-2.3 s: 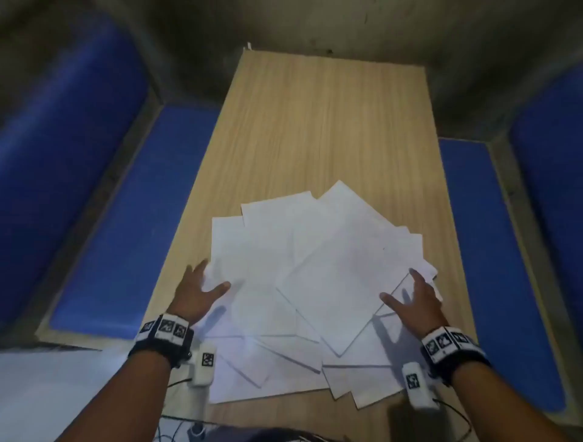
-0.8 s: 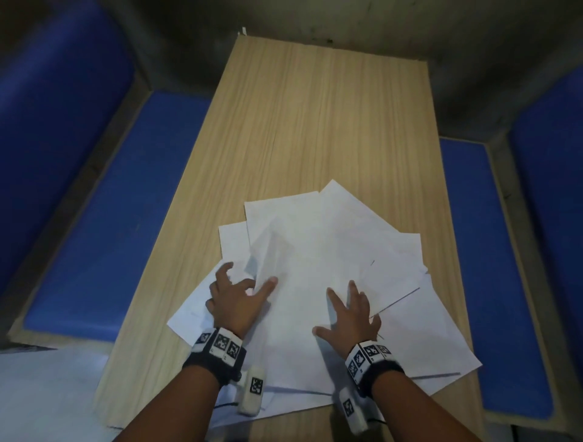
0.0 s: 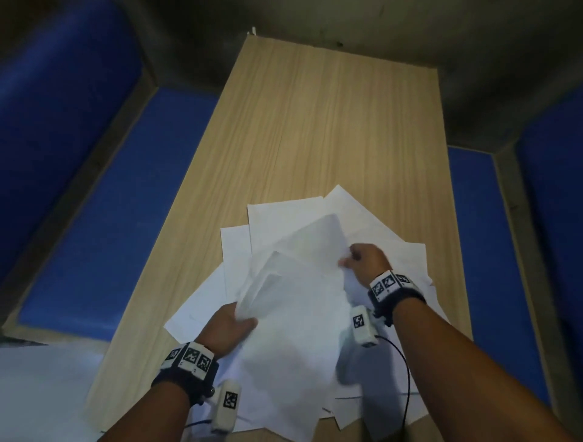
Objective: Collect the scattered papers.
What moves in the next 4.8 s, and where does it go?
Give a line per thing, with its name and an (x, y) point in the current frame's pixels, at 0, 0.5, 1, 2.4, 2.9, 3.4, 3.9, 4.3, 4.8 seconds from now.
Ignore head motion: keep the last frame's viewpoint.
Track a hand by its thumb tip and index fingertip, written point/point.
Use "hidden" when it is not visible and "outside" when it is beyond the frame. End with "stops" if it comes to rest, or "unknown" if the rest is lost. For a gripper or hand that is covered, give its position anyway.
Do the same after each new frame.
stack of white papers: (287, 333) (276, 326) (281, 334) (257, 315) (230, 289) (273, 326) (273, 311) (250, 299) (292, 319)
white paper sheet: (314, 251) (400, 234) hidden hidden hidden hidden hidden hidden hidden
white paper sheet: hidden hidden (370, 277) (372, 285) (310, 306) hidden hidden hidden hidden
white paper sheet: hidden hidden hidden hidden hidden (370, 288) (368, 282) (369, 299) (303, 305)
left hand: (256, 320)/(256, 321) (239, 320)/(242, 304) (260, 318)/(255, 304) (228, 311)/(227, 295) (234, 305)/(236, 293) (252, 316)/(246, 303) (248, 311)/(242, 294) (224, 298)/(215, 282) (259, 286)/(268, 296)
right hand: (342, 258)/(348, 262) (426, 259)/(423, 267) (313, 314)/(328, 324) (385, 299)/(406, 297) (359, 272)/(352, 251) (303, 303)/(315, 313) (358, 286)/(362, 292) (402, 257)/(391, 257) (323, 249)/(327, 246)

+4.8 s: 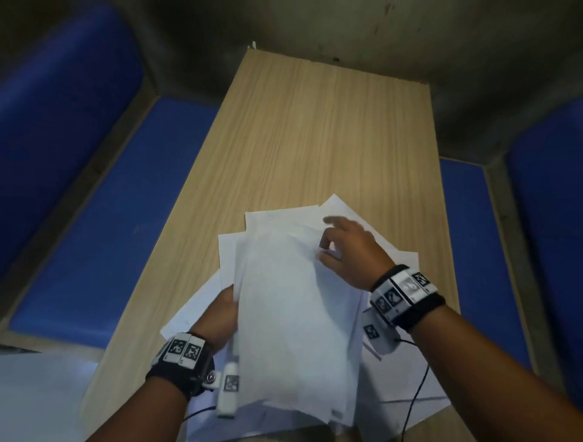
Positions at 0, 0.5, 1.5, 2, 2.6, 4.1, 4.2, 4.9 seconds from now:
stack of white papers: (290, 324) (270, 333) (217, 319) (229, 322) (225, 324) (263, 313) (261, 311) (318, 277)
bunch of white sheets: hidden (365, 333) (365, 352) (361, 344) (380, 290) (432, 201) (379, 263) hidden
left hand: (257, 291)/(266, 300) (237, 323)/(239, 305) (186, 319)/(185, 302) (198, 321)/(198, 305) (195, 324)/(193, 309) (234, 307)/(231, 288) (246, 308)/(242, 288) (273, 286)/(259, 272)
right hand: (320, 255)/(324, 253) (347, 273)/(356, 253) (389, 326)/(376, 314) (385, 325)/(378, 300) (398, 295)/(414, 286) (463, 237)/(457, 233) (408, 260)/(406, 254) (352, 286)/(370, 268)

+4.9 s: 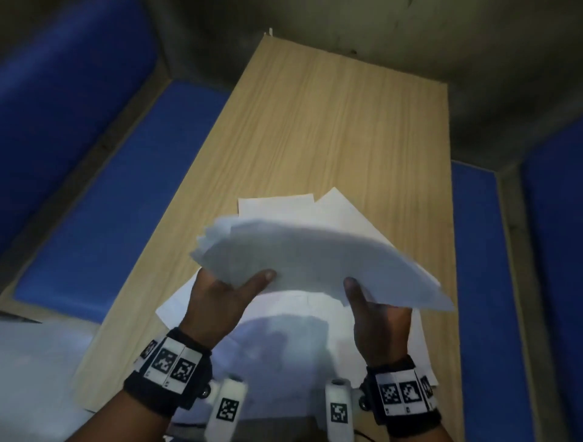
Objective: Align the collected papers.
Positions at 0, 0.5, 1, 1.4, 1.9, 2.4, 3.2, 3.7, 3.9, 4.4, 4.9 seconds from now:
stack of white papers: (314, 269) (302, 293) (299, 310) (234, 250) (149, 241) (107, 259) (87, 261) (96, 266) (96, 268) (109, 267) (159, 264)
bunch of white sheets: hidden (398, 340) (398, 340) (354, 339) (316, 301) (273, 255) (251, 282) (244, 287) (243, 284) (303, 267) (363, 198)
left hand: (268, 275)/(255, 259) (271, 294)/(263, 285) (271, 314)/(268, 303) (223, 276)/(207, 269) (154, 274)/(148, 290) (125, 292)/(114, 289) (107, 298)/(102, 303) (113, 303)/(105, 305) (112, 305)/(103, 305) (122, 303)/(112, 301) (157, 295)/(149, 290)
right hand: (348, 280)/(368, 264) (325, 291)/(332, 294) (322, 318)/(322, 310) (360, 306)/(356, 278) (343, 278)/(350, 272) (292, 256)/(323, 247) (277, 281)/(308, 267) (286, 279)/(290, 276) (284, 279)/(287, 277) (334, 274)/(347, 268) (383, 217)/(395, 202)

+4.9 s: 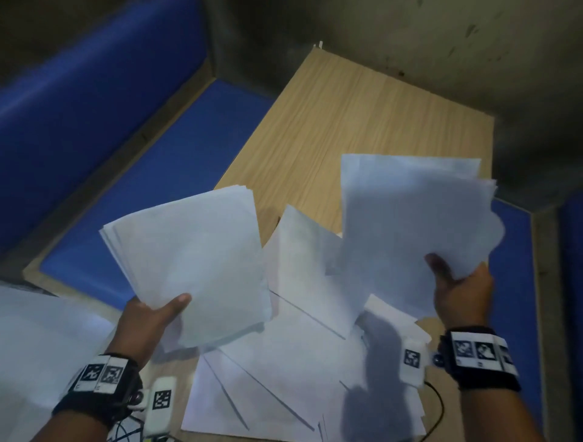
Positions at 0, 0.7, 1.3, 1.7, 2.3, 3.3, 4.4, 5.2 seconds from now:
stack of white papers: (191, 264) (313, 309) (309, 306) (304, 326) (149, 251) (115, 266) (136, 273) (180, 271)
bunch of white sheets: hidden hidden (300, 260) (300, 260) (302, 281) (274, 329) (373, 284) (363, 344)
left hand: (186, 296)/(178, 289) (278, 304)/(289, 309) (285, 318)/(269, 299) (277, 327)/(269, 312) (158, 289)/(141, 275) (125, 294)/(97, 309) (143, 303)/(128, 304) (182, 301)/(170, 289)
right hand: (430, 253)/(445, 239) (355, 307)/(372, 288) (328, 319)/(342, 301) (333, 328)/(335, 328) (331, 276)/(345, 251) (307, 330)/(318, 294) (395, 301)/(421, 282) (402, 342)/(405, 315)

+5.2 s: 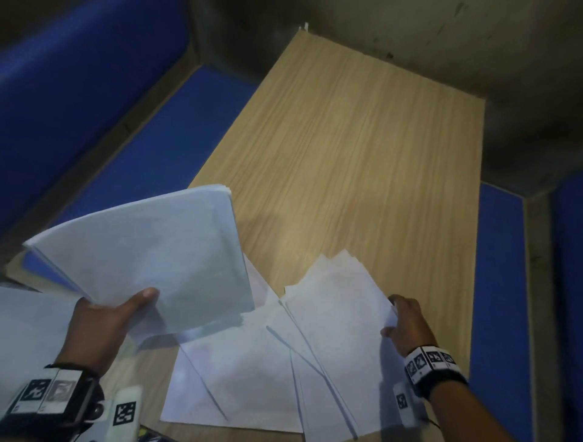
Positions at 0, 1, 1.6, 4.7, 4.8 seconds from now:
stack of white papers: (150, 262) (303, 313) (309, 318) (3, 270) (6, 260)
bunch of white sheets: (344, 333) (318, 315) hidden hidden hidden
white paper sheet: (239, 378) (239, 378) (239, 378) (217, 380) (211, 393)
left hand: (152, 293)/(141, 282) (260, 308)/(261, 295) (276, 318)/(268, 293) outside/(2, 292) outside/(10, 287)
right hand: (387, 330)/(390, 303) (347, 333)/(352, 311) (330, 336)/(353, 309) (244, 336)/(243, 325) (237, 341)/(231, 341)

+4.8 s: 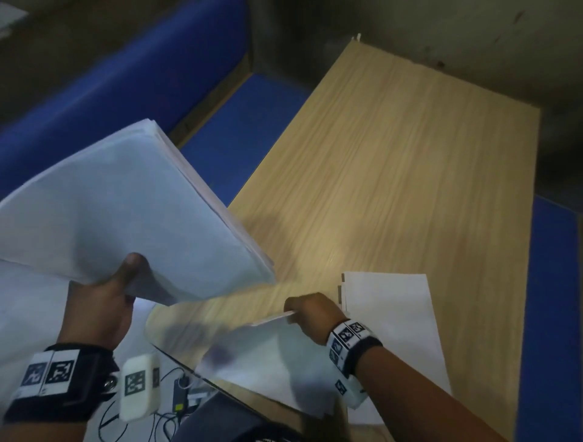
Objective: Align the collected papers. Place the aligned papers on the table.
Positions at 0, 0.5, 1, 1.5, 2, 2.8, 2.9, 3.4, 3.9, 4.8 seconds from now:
stack of white papers: (132, 219) (177, 190) (313, 228) (317, 246) (367, 314) (392, 316) (391, 320) (396, 323) (385, 339) (383, 320)
white paper sheet: (269, 360) (363, 309) hidden hidden hidden hidden hidden hidden hidden hidden
bunch of white sheets: (394, 333) (394, 333) (384, 351) (385, 361) (392, 326) hidden hidden hidden hidden hidden
left hand: (127, 249)/(129, 242) (177, 223)/(174, 221) (298, 247)/(288, 245) (299, 253)/(283, 256) (333, 297)/(328, 283) (366, 316)/(356, 300) (367, 322)/(360, 301) (369, 310)/(357, 285) (360, 277)/(350, 294) (342, 313)/(334, 297)
right hand: (296, 315)/(290, 314) (411, 292)/(409, 299) (400, 351)/(443, 348) (416, 360)/(425, 353) (433, 338)/(435, 321) (417, 330)/(440, 324) (408, 331)/(430, 323) (433, 331)/(444, 320) (448, 332)/(449, 325) (434, 352)/(436, 334)

